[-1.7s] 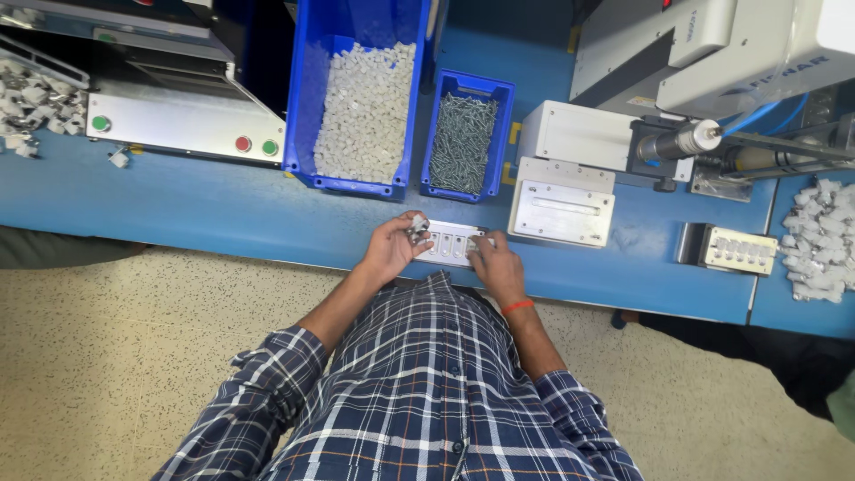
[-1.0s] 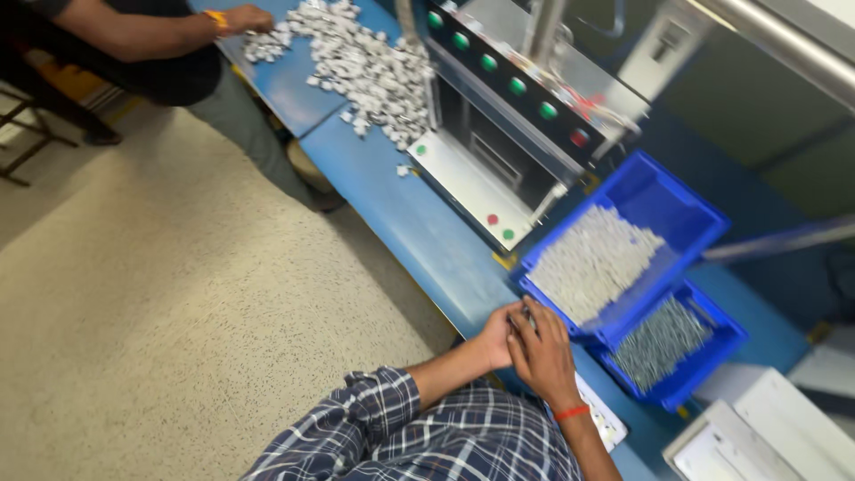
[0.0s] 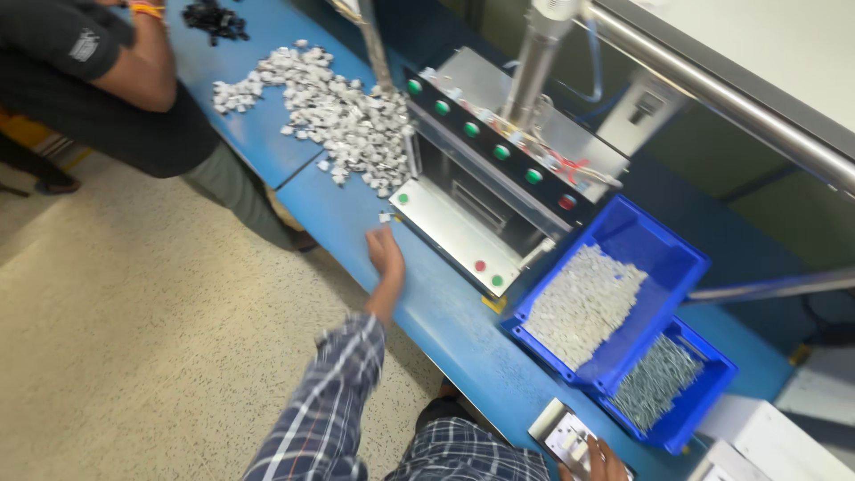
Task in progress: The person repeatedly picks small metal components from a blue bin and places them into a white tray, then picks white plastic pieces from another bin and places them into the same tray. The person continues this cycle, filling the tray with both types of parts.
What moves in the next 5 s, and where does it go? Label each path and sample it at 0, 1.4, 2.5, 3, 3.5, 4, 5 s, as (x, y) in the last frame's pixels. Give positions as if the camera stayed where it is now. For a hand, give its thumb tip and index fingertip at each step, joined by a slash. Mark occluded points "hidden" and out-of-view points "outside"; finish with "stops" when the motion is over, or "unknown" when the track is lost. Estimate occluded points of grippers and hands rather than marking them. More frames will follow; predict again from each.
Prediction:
white slotted tray: (576, 446) outside outside stops
left hand: (385, 224)/(381, 230) (571, 436)/(591, 363) (569, 443)/(595, 372) (569, 441)/(593, 370) (570, 441)/(594, 369) (571, 440)/(598, 369) (581, 441)/(609, 368)
right hand: (555, 451)/(586, 424) outside outside outside outside outside outside

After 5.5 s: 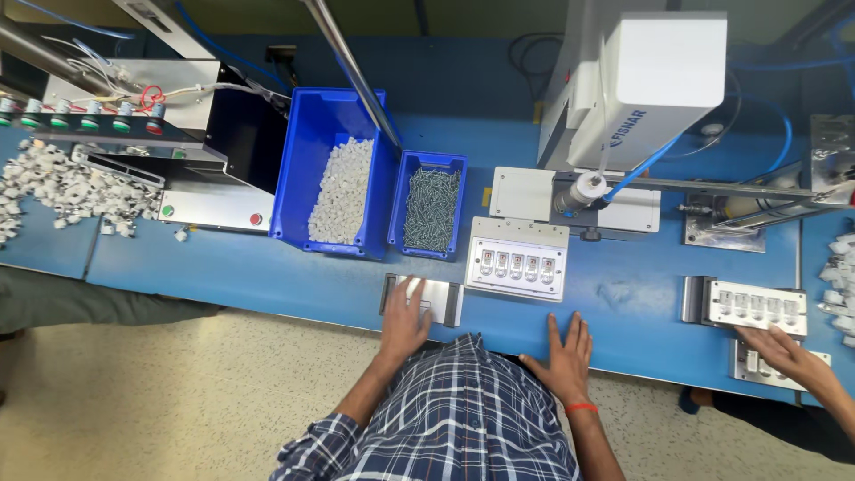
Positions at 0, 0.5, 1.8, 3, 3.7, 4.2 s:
handful of small metal springs: hidden hidden (434, 220) (428, 220) (424, 226) (422, 234)
left hand: (430, 311)/(420, 277) (444, 253)/(446, 221) (436, 224)/(438, 211) (431, 221)/(435, 205) (425, 212)/(436, 206) (421, 224)/(436, 210)
right hand: (523, 356)/(553, 316) (515, 351)/(550, 316) (509, 348)/(550, 317) stops

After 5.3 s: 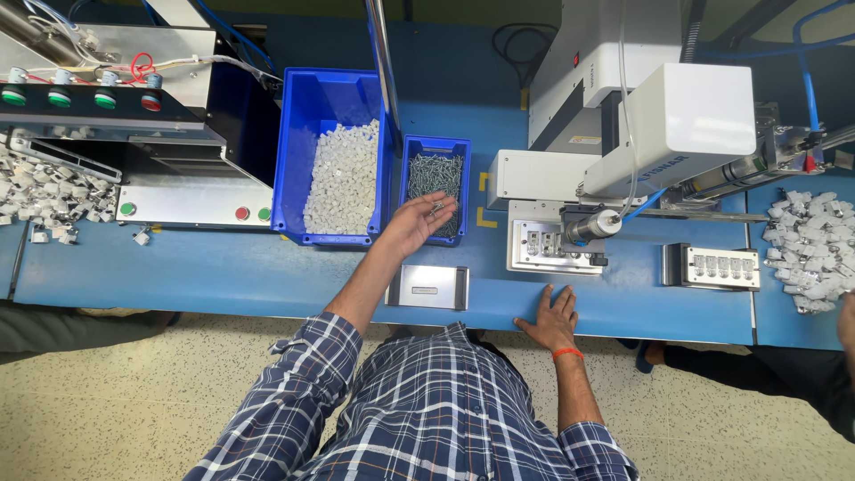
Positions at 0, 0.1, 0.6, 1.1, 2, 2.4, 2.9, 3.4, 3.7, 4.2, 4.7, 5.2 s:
handful of small metal springs: (434, 211) (434, 211) (434, 263) (444, 294) (445, 295) (448, 295) (447, 296) (448, 294) (447, 292) (441, 293) (444, 298) (462, 297)
left hand: (431, 203)/(444, 194) (430, 202)/(442, 196) (435, 254)/(444, 250) (449, 286)/(459, 276) (450, 288)/(458, 280) (451, 290)/(460, 279) (453, 296)/(458, 283) (451, 294)/(458, 281) (449, 289)/(458, 280) (445, 291)/(453, 281) (446, 295)/(453, 287) (468, 286)/(475, 282)
right hand: (515, 322)/(551, 286) (515, 323)/(552, 286) (481, 312)/(483, 299) (451, 296)/(455, 278) (453, 297)/(454, 285) (455, 299)/(458, 284) (454, 304)/(457, 286) (455, 300)/(457, 287) (453, 299)/(457, 285) (443, 302)/(450, 286) (456, 302)/(457, 294) (589, 250)/(592, 243)

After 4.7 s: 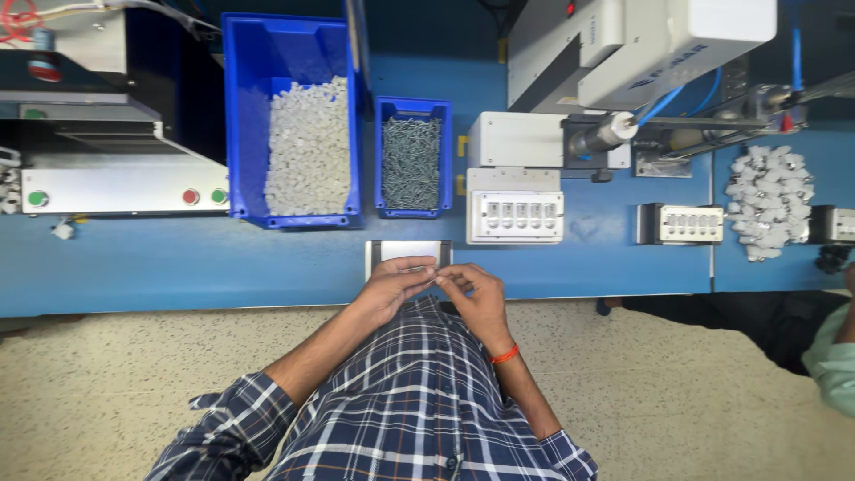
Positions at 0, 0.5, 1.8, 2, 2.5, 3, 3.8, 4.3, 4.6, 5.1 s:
handful of small metal springs: (425, 274) (443, 272) (481, 269) (482, 269) (460, 269) (452, 269) (459, 266) (452, 261) (453, 262) (447, 257)
left hand: (428, 271)/(434, 261) (449, 260)/(455, 255) (481, 260)/(488, 255) (489, 261)/(494, 255) (466, 243)/(480, 252) (453, 254)/(469, 255) (466, 262)/(480, 259) (461, 253)/(478, 255) (463, 259)/(476, 253) (456, 257)/(461, 255)
right hand: (441, 279)/(442, 270) (571, 218)/(575, 211) (515, 267)/(512, 253) (507, 268)/(505, 254) (551, 230)/(554, 224) (545, 218)/(546, 210) (476, 264)/(473, 251) (511, 238)/(513, 230) (530, 218)/(536, 211) (525, 217)/(529, 210)

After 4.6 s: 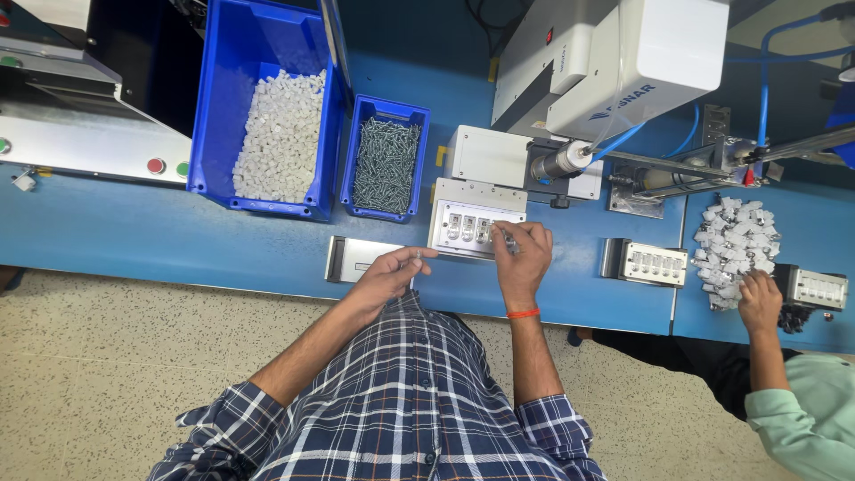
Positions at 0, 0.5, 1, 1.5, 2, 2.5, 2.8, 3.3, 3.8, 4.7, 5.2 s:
left hand: (420, 263)/(435, 258) (415, 260)/(420, 258) (411, 259)/(419, 261) (415, 261)/(423, 263) (421, 267)/(424, 270) (422, 271)/(426, 274) (419, 265)/(423, 266) (406, 245)/(415, 246) (404, 252)/(417, 255) stops
right hand: (492, 229)/(498, 224) (488, 228)/(492, 222) (489, 229)/(493, 222) (470, 242)/(472, 227) (428, 269)/(428, 260) (429, 271)/(427, 263) (428, 267)/(427, 259) (469, 241)/(472, 235) (470, 227)/(473, 221) stops

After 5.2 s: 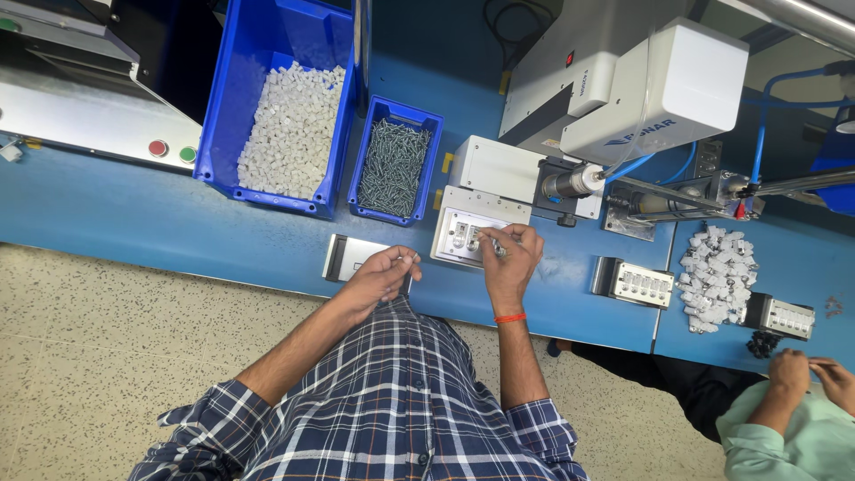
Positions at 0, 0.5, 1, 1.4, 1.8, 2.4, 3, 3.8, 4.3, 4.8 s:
white slotted tray: (481, 239) (481, 239) (481, 239) (481, 239) (481, 239) (481, 237) (434, 257) (357, 264) (360, 257) (360, 257)
handful of small metal springs: (402, 262) (403, 259) (421, 267) hidden hidden hidden hidden hidden hidden hidden
handful of white plastic pieces: hidden hidden hidden hidden hidden hidden hidden hidden (306, 151) (286, 156)
left hand: (409, 256)/(418, 264) (411, 255)/(421, 263) (424, 268)/(431, 274) (398, 255)/(410, 252) (395, 255)/(406, 250) (381, 225)/(376, 195) (299, 289)/(296, 276) (310, 187)/(305, 148) (312, 151)/(313, 151) (288, 142)/(299, 137)
right hand: (478, 239)/(483, 233) (477, 240)/(481, 229) (433, 274)/(432, 261) (471, 235)/(473, 228) (465, 233)/(473, 225) (488, 266)/(493, 217) (444, 286)/(449, 235) (361, 286)/(358, 243) (357, 281)/(373, 249) (368, 279)/(379, 252)

